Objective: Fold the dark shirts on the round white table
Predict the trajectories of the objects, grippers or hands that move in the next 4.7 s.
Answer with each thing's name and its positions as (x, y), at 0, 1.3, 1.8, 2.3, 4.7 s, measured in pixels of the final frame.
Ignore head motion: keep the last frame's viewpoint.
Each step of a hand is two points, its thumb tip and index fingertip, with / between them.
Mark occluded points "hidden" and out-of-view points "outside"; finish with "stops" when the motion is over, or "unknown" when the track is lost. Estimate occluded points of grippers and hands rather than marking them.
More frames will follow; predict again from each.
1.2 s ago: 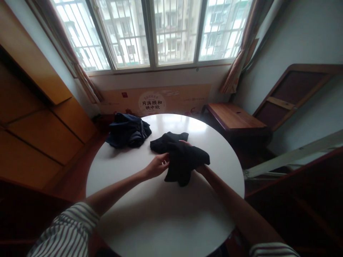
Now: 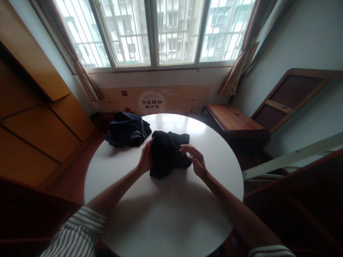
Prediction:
black polo shirt: (168, 153) (171, 153) (169, 162) (166, 135) (165, 199)
left hand: (152, 144)/(165, 145) (137, 143)/(136, 146) (111, 154)/(116, 155) (122, 92)/(121, 87) unknown
right hand: (187, 157)/(181, 147) (208, 138)/(209, 134) (230, 169)/(222, 158) (207, 98)/(206, 93) (189, 162)/(190, 158)

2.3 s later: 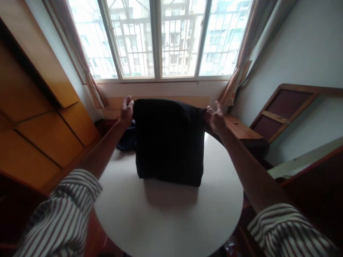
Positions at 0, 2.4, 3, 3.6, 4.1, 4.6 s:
black polo shirt: (169, 141) (168, 204) (172, 182) (173, 188) (175, 178) (174, 175)
right hand: (207, 109)/(205, 105) (191, 166)/(191, 163) (212, 166)/(209, 165) (192, 148)/(193, 145) (193, 135)/(193, 132) (225, 218)/(213, 204)

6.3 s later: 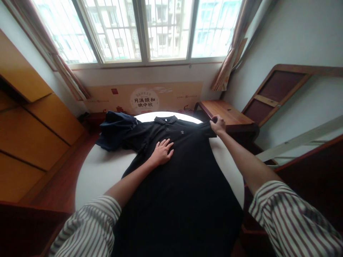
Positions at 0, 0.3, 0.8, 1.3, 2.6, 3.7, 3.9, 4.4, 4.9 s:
black polo shirt: (174, 175) (174, 176) (168, 180) (165, 178) (174, 167) (172, 173) (172, 174) (171, 177) (171, 170)
left hand: (173, 151)/(173, 143) (173, 151)/(173, 144) (137, 131)/(130, 126) (122, 114)/(121, 114) (161, 120)/(159, 114) (102, 240)/(124, 235) (107, 244)/(120, 243) (144, 190)/(142, 193) (173, 158)/(173, 148)
right hand: (209, 122)/(209, 119) (196, 137)/(197, 133) (192, 191)/(189, 172) unknown

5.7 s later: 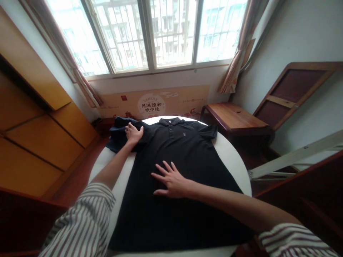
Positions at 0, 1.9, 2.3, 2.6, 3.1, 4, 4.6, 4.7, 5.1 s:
left hand: (142, 128)/(131, 124) (161, 125)/(159, 125) (163, 128)/(162, 125) (165, 139)/(163, 133) (172, 166)/(173, 166) (139, 239)/(151, 234) (118, 240)/(136, 240) (110, 243)/(126, 244) (106, 247)/outside
right hand: (155, 196)/(152, 174) (158, 224)/(143, 205) (159, 203)/(150, 192) (174, 155)/(175, 146) (194, 248)/(181, 212) (201, 249)/(193, 235) (224, 228)/(204, 217) (253, 227)/(224, 206) (279, 231)/(246, 205)

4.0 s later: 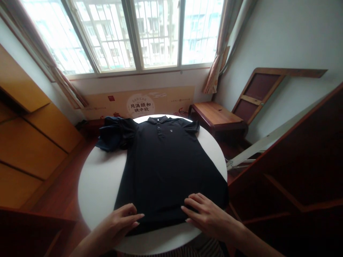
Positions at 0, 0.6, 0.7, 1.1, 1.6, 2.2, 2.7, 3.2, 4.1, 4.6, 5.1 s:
left hand: (134, 222)/(145, 216) (115, 226)/(132, 224) (107, 229)/(122, 228) (103, 235)/(105, 243) (117, 209)/(112, 215) (153, 139)/(151, 134) stops
right hand: (187, 219)/(181, 211) (205, 202)/(190, 196) (227, 197)/(206, 185) (245, 198)/(223, 182) (228, 194)/(217, 178) (145, 184)/(139, 169) (172, 144)/(171, 144) (190, 121)/(192, 120) (176, 120)/(180, 121) (178, 117)/(180, 117) unknown

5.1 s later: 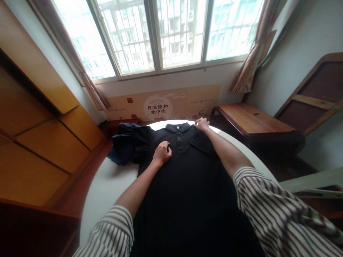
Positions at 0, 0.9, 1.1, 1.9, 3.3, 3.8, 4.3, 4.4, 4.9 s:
black polo shirt: (186, 189) (188, 192) (188, 194) (188, 197) (185, 202) (185, 192) (186, 192) (185, 190) (185, 186)
left hand: (169, 148)/(170, 144) (169, 148)/(171, 144) (169, 148)/(170, 144) (168, 148)/(170, 144) (168, 144)/(167, 138) (164, 138)/(162, 137) (149, 132)/(147, 129) (151, 135)/(151, 131) (153, 128)/(153, 127)

